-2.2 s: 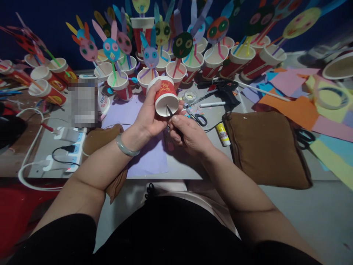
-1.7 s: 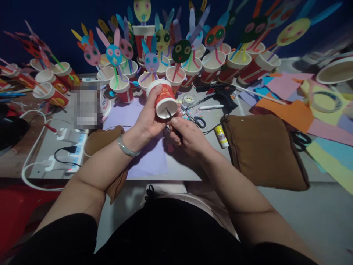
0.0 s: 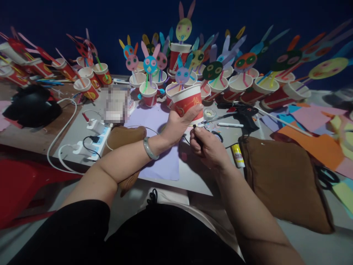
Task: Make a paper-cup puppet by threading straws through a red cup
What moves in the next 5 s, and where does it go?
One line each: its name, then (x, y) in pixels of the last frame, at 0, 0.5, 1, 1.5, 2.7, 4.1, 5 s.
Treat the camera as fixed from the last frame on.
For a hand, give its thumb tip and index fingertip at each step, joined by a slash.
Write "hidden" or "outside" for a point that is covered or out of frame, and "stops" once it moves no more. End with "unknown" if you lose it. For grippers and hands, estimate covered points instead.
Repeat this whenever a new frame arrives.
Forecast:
red paper cup: (188, 105) (188, 105) (190, 105) (193, 104) (196, 103) (195, 103) (198, 104)
right hand: (193, 125)/(193, 138) (193, 125)/(193, 137) (192, 127)/(194, 138) (200, 123)/(193, 134) (200, 125)/(195, 136) stops

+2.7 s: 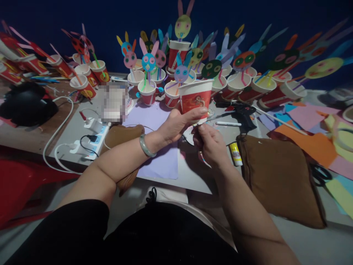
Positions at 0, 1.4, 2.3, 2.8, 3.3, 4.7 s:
red paper cup: (196, 102) (194, 101) (198, 103) (199, 100) (196, 99) (208, 99)
left hand: (209, 106)/(205, 107) (210, 114)/(208, 102) (211, 108)/(207, 99) (204, 103)/(205, 100) (200, 103)/(201, 104) (210, 120)/(208, 101)

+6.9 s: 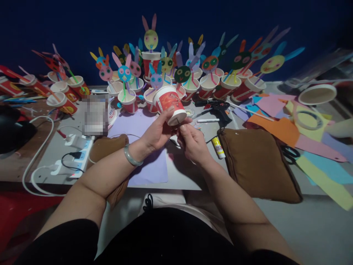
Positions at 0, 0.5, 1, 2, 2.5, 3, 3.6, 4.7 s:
red paper cup: (170, 105) (170, 104) (170, 104) (170, 107) (170, 106) (170, 107) (163, 101) (175, 109)
small dark scissors: (180, 127) (183, 130) (183, 130) (180, 125) hidden hidden (215, 115) (190, 128)
left hand: (173, 100)/(183, 115) (180, 106)/(184, 115) (182, 106)/(183, 114) (183, 113)/(182, 113) (183, 114)/(181, 113) (183, 114)/(182, 113) (175, 106)/(178, 110) (173, 106)/(178, 113)
right hand: (181, 125)/(180, 138) (181, 121)/(179, 135) (181, 121)/(179, 134) (177, 124)/(181, 133) (177, 123)/(180, 133) (177, 124)/(181, 134) (209, 121)/(218, 126) (189, 133)/(187, 135)

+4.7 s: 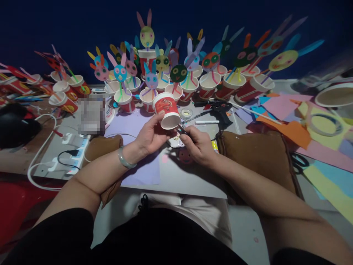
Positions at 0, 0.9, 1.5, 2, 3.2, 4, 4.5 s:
left hand: (165, 107)/(171, 114) (172, 110)/(180, 113) (177, 113)/(181, 119) (167, 108)/(175, 113) (169, 111)/(179, 112) (169, 110)/(179, 118) (170, 109)/(179, 118)
right hand: (179, 135)/(179, 137) (181, 124)/(182, 138) (180, 124)/(184, 139) (179, 131)/(183, 136) (186, 129)/(187, 141) (185, 130)/(188, 141) (184, 132)/(189, 142)

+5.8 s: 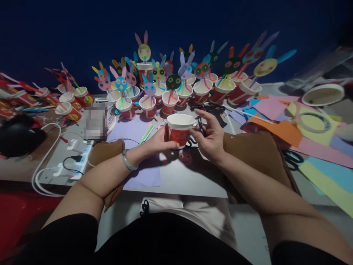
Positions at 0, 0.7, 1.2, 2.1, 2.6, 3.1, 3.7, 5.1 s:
red paper cup: (180, 130) (173, 129) stops
small dark scissors: (201, 127) (219, 117) (182, 142) (181, 133) stops
left hand: (183, 145)/(182, 128) (183, 134)/(180, 129) (178, 127)/(177, 127) (179, 137)/(177, 121) (178, 136)/(174, 119) (180, 139)/(174, 116) (181, 140)/(170, 107) (179, 137)/(170, 119)
right hand: (186, 129)/(192, 118) (226, 99)/(207, 110) (175, 159)/(183, 151) (182, 134)/(183, 143) (181, 133)/(185, 144) (181, 132)/(184, 144) (181, 131)/(182, 142) (179, 132)/(180, 143)

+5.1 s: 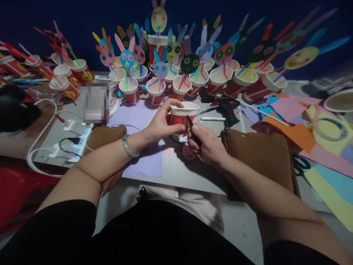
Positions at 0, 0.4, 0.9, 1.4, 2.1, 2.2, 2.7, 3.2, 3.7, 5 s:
red paper cup: (183, 119) (181, 118) (180, 117) (180, 115) (179, 111) (178, 110) (178, 108) (178, 110) (180, 116) (178, 110)
left hand: (189, 129)/(180, 107) (189, 126)/(172, 114) (188, 114)/(178, 114) (185, 116)/(178, 114) (184, 117)/(178, 113) (184, 118)/(178, 113) (184, 118)/(179, 114) (186, 117)/(179, 113) (187, 114)/(178, 115) (184, 116)/(178, 113)

